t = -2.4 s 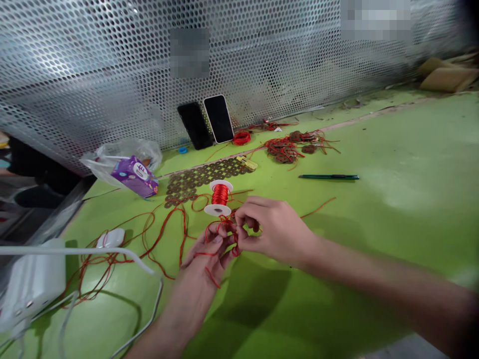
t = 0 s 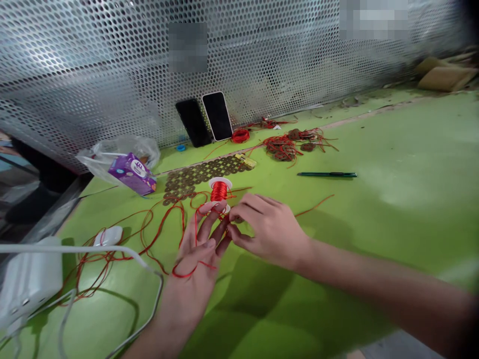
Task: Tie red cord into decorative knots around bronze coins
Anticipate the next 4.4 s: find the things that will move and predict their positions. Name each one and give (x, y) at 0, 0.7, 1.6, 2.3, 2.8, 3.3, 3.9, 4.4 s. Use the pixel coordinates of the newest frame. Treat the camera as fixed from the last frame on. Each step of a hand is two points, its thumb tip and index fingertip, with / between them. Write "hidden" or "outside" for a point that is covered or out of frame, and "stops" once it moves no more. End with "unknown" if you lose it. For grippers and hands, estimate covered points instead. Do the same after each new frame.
red cord with decorative knot: (221, 218) (219, 222) (214, 217) (212, 219) (214, 220) (216, 227) (220, 225) (214, 222)
left hand: (214, 243)/(205, 205) (212, 231)/(206, 222) (190, 237)/(188, 210) (194, 243)/(192, 222) (207, 244)/(200, 226) (225, 241)/(212, 231) (228, 245)/(216, 232) (224, 242)/(203, 236)
right hand: (231, 223)/(231, 219) (237, 228)/(232, 227) (227, 235)/(232, 235) (233, 233)/(232, 236) (232, 245)/(230, 244) (228, 242)/(227, 236) (233, 233)/(229, 225) (229, 243)/(218, 233)

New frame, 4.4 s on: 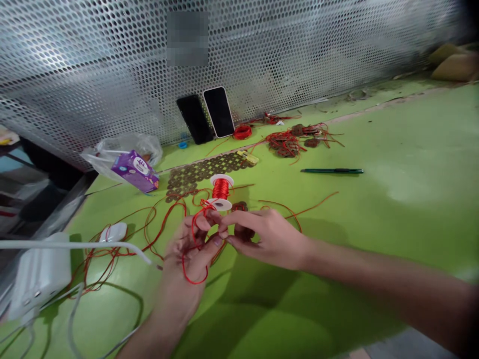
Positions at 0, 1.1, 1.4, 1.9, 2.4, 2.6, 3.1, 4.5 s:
red cord with decorative knot: (216, 219) (217, 223) (216, 220) (217, 219) (219, 220) (219, 221) (219, 222) (233, 234)
left hand: (226, 239)/(205, 233) (222, 235)/(201, 215) (222, 236)/(200, 217) (221, 241)/(198, 225) (215, 228)/(200, 215) (222, 239)/(202, 211) (223, 241)/(207, 214) (222, 234)/(225, 250)
right hand: (231, 240)/(220, 230) (230, 249)/(225, 239) (231, 239)/(223, 236) (228, 246)/(224, 239) (236, 233)/(226, 227) (236, 237)/(224, 229) (233, 245)/(225, 230) (233, 218)/(232, 220)

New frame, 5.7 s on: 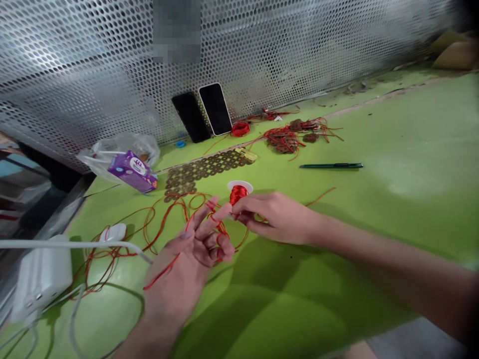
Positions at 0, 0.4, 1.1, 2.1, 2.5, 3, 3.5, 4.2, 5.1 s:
red cord with decorative knot: (221, 227) (217, 225) (192, 226) (229, 229) (233, 237) (232, 236) (232, 234) (232, 226) (221, 228)
white spool of red cord: (239, 195) (251, 189) (316, 202) (322, 218) stops
left hand: (196, 228)/(207, 205) (186, 235)/(197, 196) (140, 235)/(146, 188) (220, 238)/(222, 231) (220, 236)/(221, 233) (213, 239)/(221, 231) (234, 244)/(238, 235) (236, 248)/(234, 213) (200, 258)/(190, 208)
right hand: (243, 219)/(236, 222) (250, 204)/(244, 202) (277, 159)/(276, 159) (236, 228)/(234, 230) (233, 231)/(234, 231) (234, 220)/(236, 225) (234, 226)/(238, 231) (242, 216)/(241, 221) (245, 212)/(244, 218)

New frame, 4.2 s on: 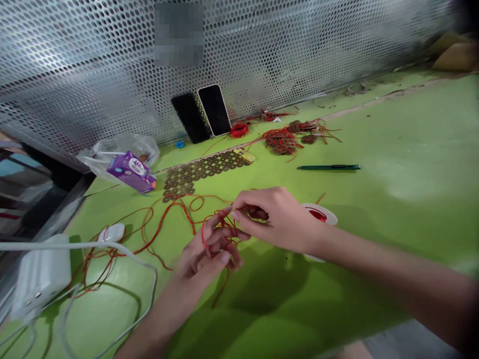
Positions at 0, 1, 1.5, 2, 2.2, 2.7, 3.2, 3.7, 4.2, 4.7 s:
red cord with decorative knot: (228, 227) (217, 229) (209, 229) (213, 232) (199, 220) (198, 225) (197, 225) (200, 227) (210, 226) (200, 224)
white spool of red cord: (317, 221) (317, 221) (317, 221) (317, 221) (304, 220) (294, 216) (290, 219) stops
left hand: (230, 249)/(230, 215) (194, 259)/(186, 209) (190, 272)/(163, 218) (184, 259)/(169, 207) (154, 245)/(162, 204) (160, 249)/(157, 214) (167, 248)/(161, 210) (167, 247)/(162, 213) (174, 247)/(173, 212) (168, 246)/(157, 209)
right hand: (237, 218)/(236, 223) (241, 214)/(240, 220) (234, 241)/(242, 247) (231, 224)/(224, 222) (227, 233)/(223, 233) (223, 231)/(221, 224) (217, 233)/(211, 224) (227, 222)/(211, 210) (226, 222)/(219, 223) (221, 232)/(222, 235)

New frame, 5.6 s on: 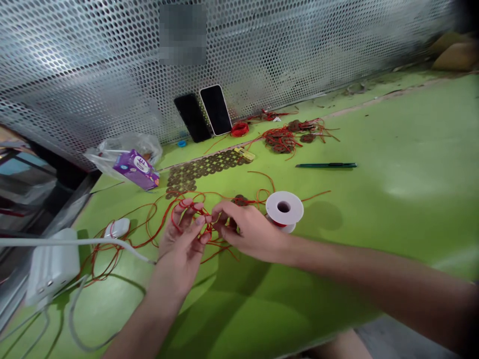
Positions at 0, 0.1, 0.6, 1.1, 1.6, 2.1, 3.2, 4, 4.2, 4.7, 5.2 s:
left hand: (206, 219)/(191, 203) (207, 218)/(191, 203) (208, 219)/(192, 206) (209, 222)/(192, 205) (188, 226)/(176, 205) (194, 228)/(182, 205) (202, 230)/(189, 200) (214, 226)/(199, 209) (214, 225)/(197, 209) (211, 223)/(198, 208) (208, 223)/(199, 208)
right hand: (220, 227)/(212, 221) (219, 230)/(212, 220) (225, 225)/(208, 217) (223, 227)/(208, 223) (217, 232)/(212, 227) (216, 227)/(213, 228) (221, 221)/(215, 221) (225, 228)/(224, 227) (227, 221)/(227, 219) (225, 228)/(217, 217) (218, 232)/(210, 225)

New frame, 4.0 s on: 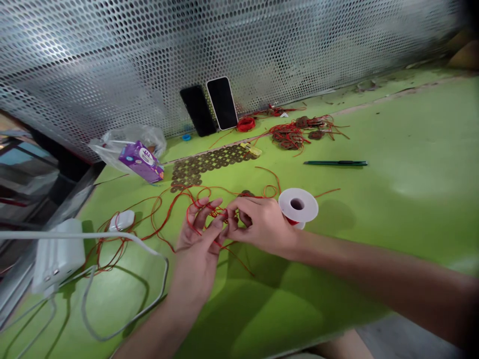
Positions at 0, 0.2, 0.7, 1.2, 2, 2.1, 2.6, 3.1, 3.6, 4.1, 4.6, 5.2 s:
white spool of red cord: (297, 209) (297, 209) (297, 209) (297, 209) (297, 209) (297, 209) (297, 209) (297, 209) (304, 207) stops
left hand: (222, 220)/(206, 202) (223, 218)/(205, 202) (219, 216)/(206, 201) (216, 216)/(207, 201) (221, 220)/(209, 201) (220, 219)/(208, 202) (216, 220)/(201, 200) (214, 224)/(199, 196) (214, 228)/(207, 198) (223, 228)/(218, 209) (214, 224)/(212, 211) (215, 222)/(213, 206)
right hand: (232, 222)/(231, 221) (234, 216)/(234, 214) (232, 222)/(224, 211) (225, 226)/(217, 219) (228, 221)/(216, 220) (229, 221)/(216, 217) (225, 228)/(223, 222) (227, 227)/(227, 221) (228, 213)/(224, 212) (236, 210)/(231, 212) (238, 208)/(234, 209) (233, 211)/(231, 212)

